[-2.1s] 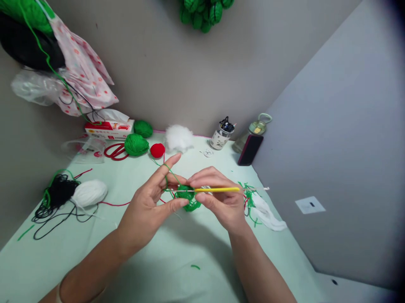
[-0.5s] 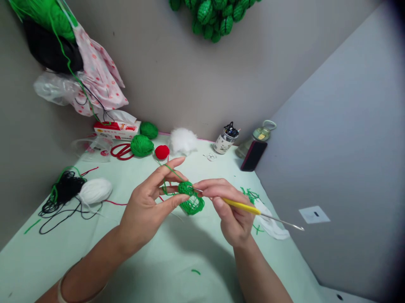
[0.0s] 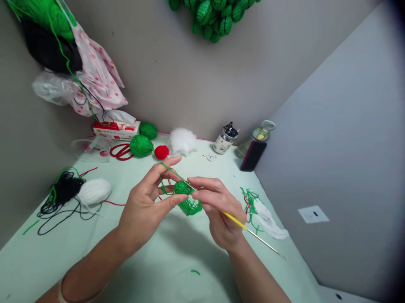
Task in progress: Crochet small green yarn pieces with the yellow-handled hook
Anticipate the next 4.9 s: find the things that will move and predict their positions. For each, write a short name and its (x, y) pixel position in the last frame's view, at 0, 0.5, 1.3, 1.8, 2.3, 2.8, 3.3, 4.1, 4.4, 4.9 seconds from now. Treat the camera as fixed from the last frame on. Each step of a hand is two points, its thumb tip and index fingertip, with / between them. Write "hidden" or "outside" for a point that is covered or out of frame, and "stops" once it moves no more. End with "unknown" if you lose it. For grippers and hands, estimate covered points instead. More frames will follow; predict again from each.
yellow-handled crochet hook: (232, 218) (243, 200) (225, 237) (243, 222) (237, 184) (230, 187) (221, 188) (213, 219) (238, 182) (219, 213)
small green crocheted piece: (182, 189) (184, 191) (186, 193) (184, 194) (179, 199) (188, 189) (184, 193) (186, 192) (185, 191) (187, 195)
left hand: (189, 191)/(180, 158) (188, 192)/(185, 163) (192, 191)/(190, 167) (187, 195)/(189, 163) (182, 188)/(196, 175) (187, 180)/(196, 173) (190, 184)/(194, 172) (192, 185)/(193, 170) (185, 179)/(195, 171) (188, 183)/(195, 173)
right hand: (206, 205)/(192, 197) (216, 196)/(201, 196) (197, 205)/(187, 198) (208, 205)/(202, 199) (221, 185)/(211, 189) (206, 181)/(198, 181) (200, 184)/(193, 184) (197, 192)/(189, 186) (217, 179)/(207, 181) (201, 191)/(192, 188)

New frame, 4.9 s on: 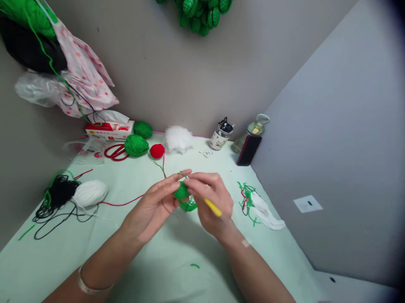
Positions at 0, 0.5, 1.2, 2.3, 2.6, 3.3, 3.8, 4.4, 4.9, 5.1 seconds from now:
yellow-handled crochet hook: (213, 207) (219, 183) (218, 190) (218, 186) (230, 177) (228, 186) (227, 178) (228, 182) (214, 178) (208, 196)
small green crocheted piece: (181, 191) (183, 194) (183, 195) (182, 198) (179, 200) (179, 195) (181, 199) (174, 194) (175, 196) (177, 199)
left hand: (181, 179)/(189, 170) (186, 184)/(188, 165) (188, 183)/(187, 167) (186, 183)/(182, 162) (184, 183)/(187, 168) (183, 179)/(185, 168) (186, 183)/(187, 169) (184, 180)/(185, 170) (181, 175)/(187, 168) (184, 180)/(184, 168)
right hand: (195, 187)/(185, 184) (196, 180)/(187, 179) (193, 186)/(183, 183) (195, 183)/(186, 182) (210, 176)/(203, 179) (200, 184)/(190, 182) (207, 177)/(198, 180) (200, 182)/(192, 181) (194, 177)/(187, 179) (186, 189)/(175, 184)

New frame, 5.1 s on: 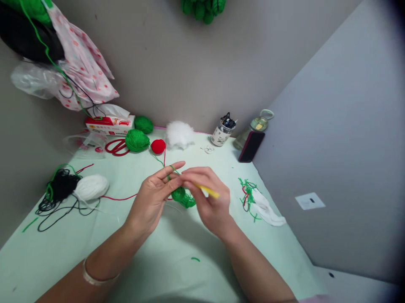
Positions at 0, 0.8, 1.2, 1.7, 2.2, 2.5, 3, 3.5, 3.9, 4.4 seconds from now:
yellow-handled crochet hook: (209, 191) (189, 165) (156, 144) (181, 162) (180, 162) (181, 161) (216, 199) (209, 217) (204, 232) (210, 223)
small green crocheted piece: (178, 194) (162, 182) (139, 171) (157, 182) (155, 182) (160, 178) (179, 218) (170, 215) (170, 214) (183, 206)
orange thread snips: (210, 190) (210, 190) (215, 189) (194, 201) (179, 189) (173, 222) (179, 226) stops
left hand: (186, 175)/(185, 163) (169, 165)/(164, 166) (136, 149)/(129, 156) (161, 162)/(153, 167) (164, 162)/(157, 164) (164, 160)/(159, 163) (193, 203)/(191, 200) (188, 208)/(186, 205) (185, 212)/(183, 219) (184, 202)/(191, 199)
right hand: (187, 184)/(176, 179) (206, 179)/(202, 175) (214, 191)/(211, 190) (186, 203)/(184, 201) (175, 196)/(170, 195) (174, 238)/(169, 218) (216, 196)/(205, 189) (192, 205)/(183, 210) (192, 207)/(191, 219) (205, 195)/(204, 203)

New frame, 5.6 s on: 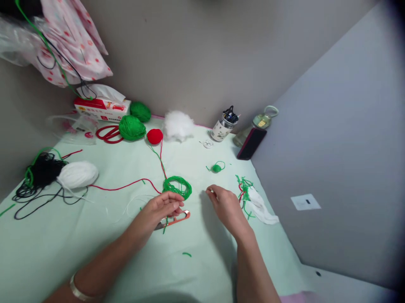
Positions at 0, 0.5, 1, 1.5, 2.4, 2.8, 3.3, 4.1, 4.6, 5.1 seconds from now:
yellow-handled crochet hook: hidden hidden hidden hidden (206, 193) (201, 189) (208, 193) (201, 205) (207, 203) (209, 198)
small green crocheted piece: (216, 168) (209, 175) (203, 154) stops
loose coil of green yarn: (177, 188) (177, 188) (177, 188) (175, 187) (149, 184) (136, 182) stops
left hand: (181, 200)/(182, 201) (169, 189)/(170, 192) (166, 187)/(165, 188) (170, 200)/(167, 201) (158, 147)/(153, 147) (182, 161)/(177, 163) (166, 157)/(163, 158) (190, 177)/(190, 183) (190, 188)/(193, 192) (190, 190)/(191, 193)
right hand: (210, 191)/(207, 195) (208, 181)/(209, 174) (205, 172)/(204, 171) (179, 193)/(178, 201) (184, 184)/(183, 191) (177, 183)/(177, 180) (190, 181)/(192, 187) (184, 193)/(188, 195) (194, 185)/(196, 187) (194, 184)/(197, 185)

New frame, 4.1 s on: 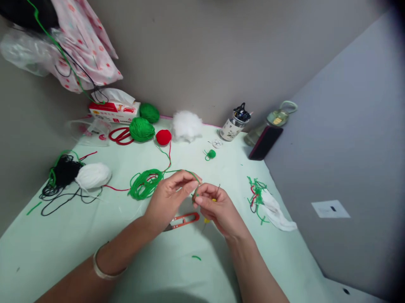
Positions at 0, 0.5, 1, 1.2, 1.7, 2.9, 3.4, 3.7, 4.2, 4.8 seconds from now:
yellow-handled crochet hook: (210, 210) (217, 208) (219, 203) (217, 204) (221, 204) (214, 217) (217, 212) (218, 209) (214, 213) (217, 205)
left hand: (199, 181)/(199, 187) (199, 191)/(202, 197) (199, 194)/(200, 198) (203, 194)/(203, 192) (202, 194)/(202, 199) (205, 193)/(201, 199) (202, 195)/(197, 197) (205, 194)/(203, 192) (205, 196)/(201, 192) (201, 197)/(198, 198)
right hand: (193, 198)/(197, 199) (203, 190)/(205, 191) (203, 188)/(206, 189) (201, 188)/(204, 190) (201, 190)/(204, 194) (206, 191)/(207, 191) (207, 188)/(210, 188) (204, 189)/(207, 190) (206, 187)/(209, 189) (201, 189)/(202, 191)

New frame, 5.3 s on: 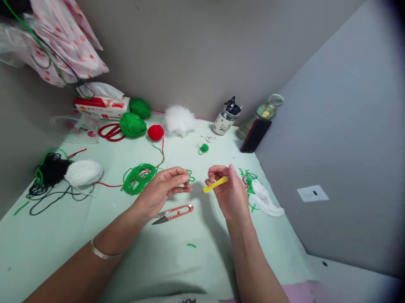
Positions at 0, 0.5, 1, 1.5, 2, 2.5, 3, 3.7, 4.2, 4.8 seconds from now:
yellow-handled crochet hook: (215, 184) (225, 180) (221, 179) (239, 183) (226, 199) (229, 197) (232, 179) (233, 183) (239, 185) (243, 196)
left hand: (190, 176)/(188, 180) (192, 176)/(188, 181) (194, 175)/(189, 180) (190, 171)/(186, 176) (192, 177)/(189, 182) (194, 179)/(191, 185) (194, 177)/(193, 184) (201, 185)/(197, 191) unknown
right hand: (229, 163)/(211, 171) (254, 163)/(225, 172) (205, 178)/(200, 178) (219, 176)/(211, 177) (205, 189)/(199, 184) (210, 190)/(199, 183) (223, 175)/(211, 181) (217, 179)/(210, 176) (225, 182)/(216, 181) (223, 190)/(215, 189)

